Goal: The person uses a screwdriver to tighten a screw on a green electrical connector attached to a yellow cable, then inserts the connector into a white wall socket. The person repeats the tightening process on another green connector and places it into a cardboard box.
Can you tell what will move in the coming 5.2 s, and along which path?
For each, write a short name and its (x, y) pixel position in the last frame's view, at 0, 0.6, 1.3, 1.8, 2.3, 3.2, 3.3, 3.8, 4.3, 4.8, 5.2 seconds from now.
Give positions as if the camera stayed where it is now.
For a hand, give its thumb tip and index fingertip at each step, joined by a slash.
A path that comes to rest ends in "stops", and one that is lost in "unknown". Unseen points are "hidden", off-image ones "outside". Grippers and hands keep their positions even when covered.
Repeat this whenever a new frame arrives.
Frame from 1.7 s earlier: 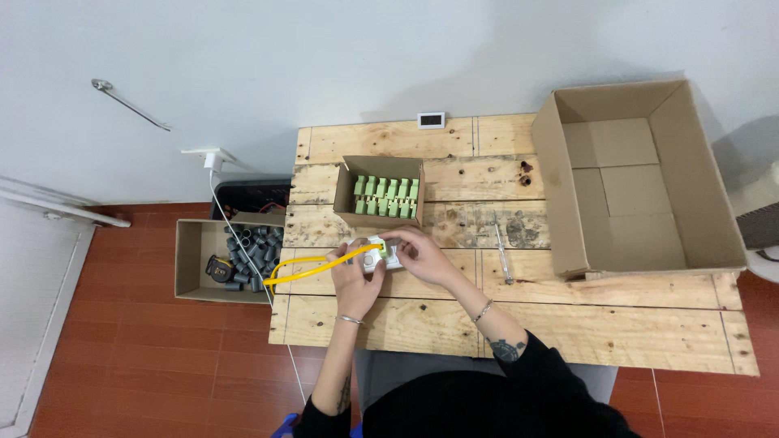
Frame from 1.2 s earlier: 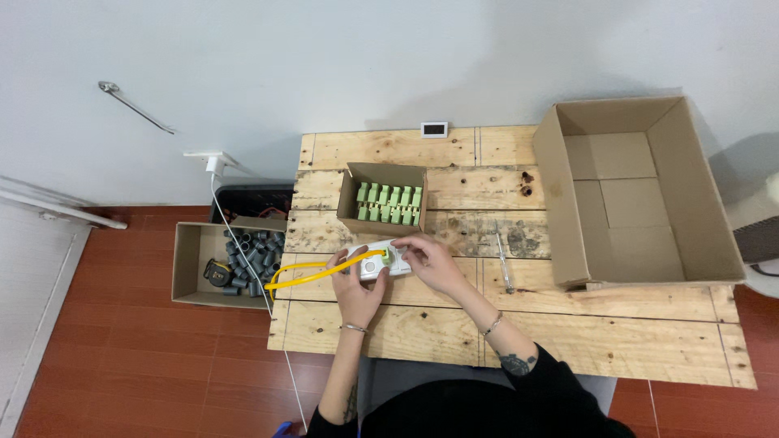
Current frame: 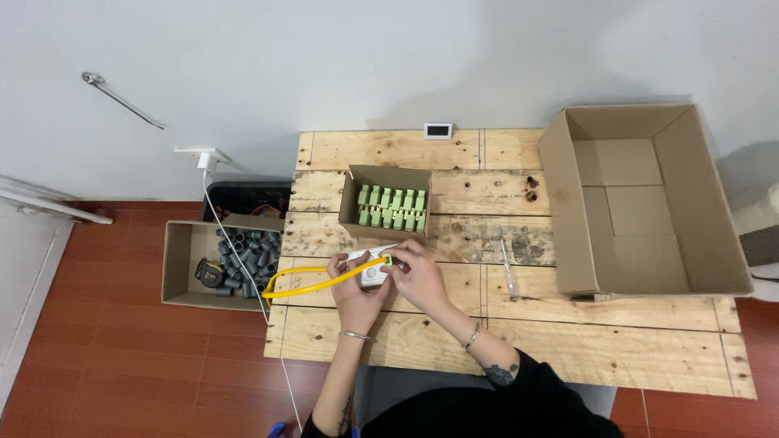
green plug body: (387, 262) (416, 290) (449, 304) (473, 287) (471, 274) (468, 275) stops
clear tester screwdriver: (508, 268) (508, 268) (508, 268) (508, 268) (511, 270) (509, 267) (502, 267) (487, 271) (476, 272) (472, 269) (465, 272)
yellow cable: (279, 294) (283, 358) (288, 346) (287, 327) (284, 325) stops
left hand: (390, 277)/(367, 254) (396, 293)/(374, 264) (442, 338)/(447, 334) (469, 293)/(465, 280) (473, 283)/(468, 269) stops
right hand: (383, 267)/(382, 256) (408, 302)/(404, 278) (438, 314)/(438, 295) (477, 292)/(469, 276) (498, 277)/(514, 260) (506, 270)/(514, 257) (497, 269)/(504, 254) (481, 273)/(489, 259) (473, 271)/(475, 260) (470, 272)/(473, 268) (463, 284)/(461, 267)

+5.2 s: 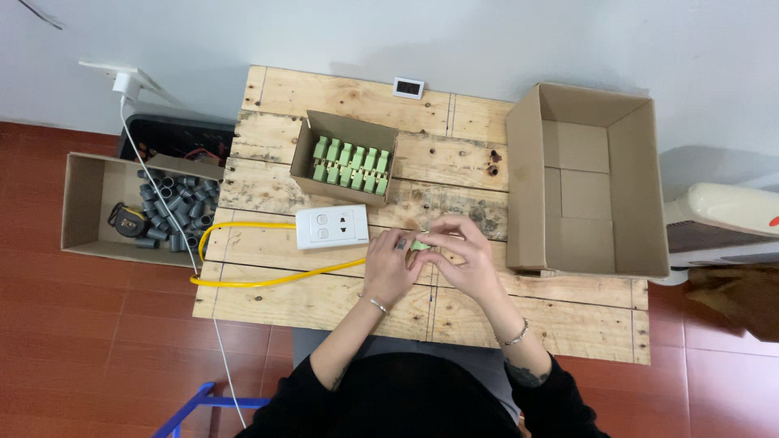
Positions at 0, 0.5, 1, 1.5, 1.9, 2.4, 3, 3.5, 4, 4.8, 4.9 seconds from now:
clear tester screwdriver: (428, 237) (432, 233) (439, 236) (442, 236) (440, 235) (440, 235) (440, 236) (438, 236) (439, 236) (450, 231) (468, 230)
right hand: (421, 250)/(421, 233) (435, 230)/(427, 226) (432, 236)/(425, 230) (433, 239)/(435, 227) (439, 234)/(436, 225) (435, 240)/(438, 228) (435, 237)/(438, 231) (435, 240)/(436, 235) (438, 237)/(438, 231) (470, 230)/(461, 228) (479, 234)/(471, 233)

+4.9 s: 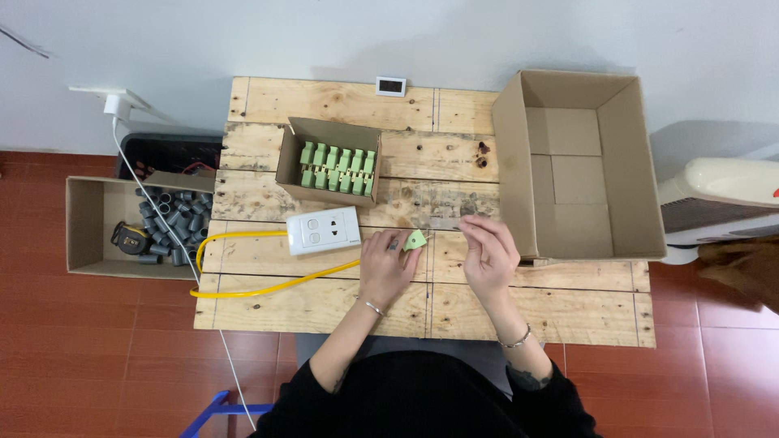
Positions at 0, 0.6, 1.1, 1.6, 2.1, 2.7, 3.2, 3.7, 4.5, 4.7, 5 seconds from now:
green plug body: (415, 241) (405, 230) (416, 254) (416, 248) (417, 242) (419, 257) (411, 256) (415, 253) stops
green plug cover: hidden hidden hidden (418, 245) (419, 237) (420, 252) (413, 254) (438, 222) stops
clear tester screwdriver: (455, 224) (464, 209) stops
left hand: (420, 250)/(411, 235) (409, 239)/(401, 223) (417, 263)/(412, 247) (421, 255)/(415, 242) (410, 240)/(408, 239) (410, 264)/(407, 263) (410, 265)/(406, 244) (410, 264)/(407, 250) (412, 262)/(411, 259) stops
right hand: (466, 226)/(458, 226) (463, 256)/(450, 254) (433, 260)/(430, 252) (423, 249)/(421, 239) (419, 240)/(418, 234) (424, 264)/(422, 261) (421, 260)/(418, 251) (443, 232)/(445, 224) (428, 246)/(426, 248) (428, 246)/(427, 247) (434, 242)/(430, 240)

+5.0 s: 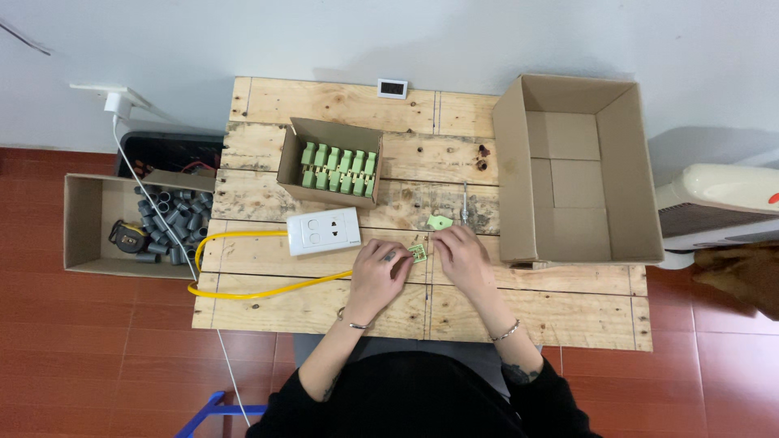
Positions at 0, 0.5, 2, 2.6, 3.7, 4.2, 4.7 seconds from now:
left hand: (413, 259)/(412, 259) (413, 258)/(412, 258) (390, 264)/(394, 261) (392, 262)/(394, 259) (410, 262)/(405, 245) (418, 267)/(409, 252) (414, 266)/(408, 246)
right hand: (435, 243)/(431, 241) (428, 256)/(426, 253) (416, 261)/(418, 244) (422, 262)/(421, 247) (432, 250)/(425, 238) (437, 246)/(432, 242) (418, 241)/(414, 240)

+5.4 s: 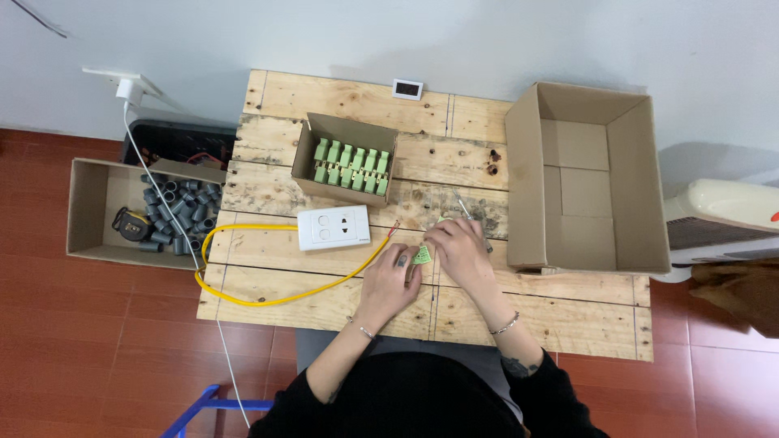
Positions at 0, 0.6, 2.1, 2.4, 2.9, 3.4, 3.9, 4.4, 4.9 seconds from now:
right hand: (432, 240)/(428, 241) (445, 246)/(446, 246) (438, 254)/(431, 256) (436, 255)/(431, 257) (450, 256)/(448, 250) (439, 262)/(437, 261) (442, 263)/(438, 267) (434, 259)/(431, 260) (447, 240)/(451, 220)

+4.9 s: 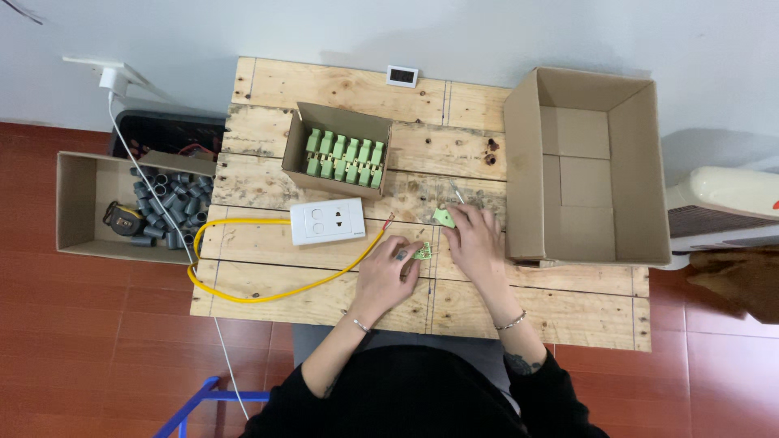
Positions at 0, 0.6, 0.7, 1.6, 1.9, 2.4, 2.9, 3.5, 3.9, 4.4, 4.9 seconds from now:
green plug cover: (444, 217) (433, 250) (429, 253) (428, 252) (429, 255) (424, 255) (423, 252) stops
right hand: (444, 232)/(448, 211) (434, 263)/(431, 242) (430, 266)/(425, 247) (430, 263)/(424, 246) (431, 265)/(426, 248) (428, 254)/(424, 248) (427, 238)/(424, 237) (418, 238)/(422, 236) (417, 236)/(422, 230) (426, 260)/(430, 253) (427, 256)/(428, 253)

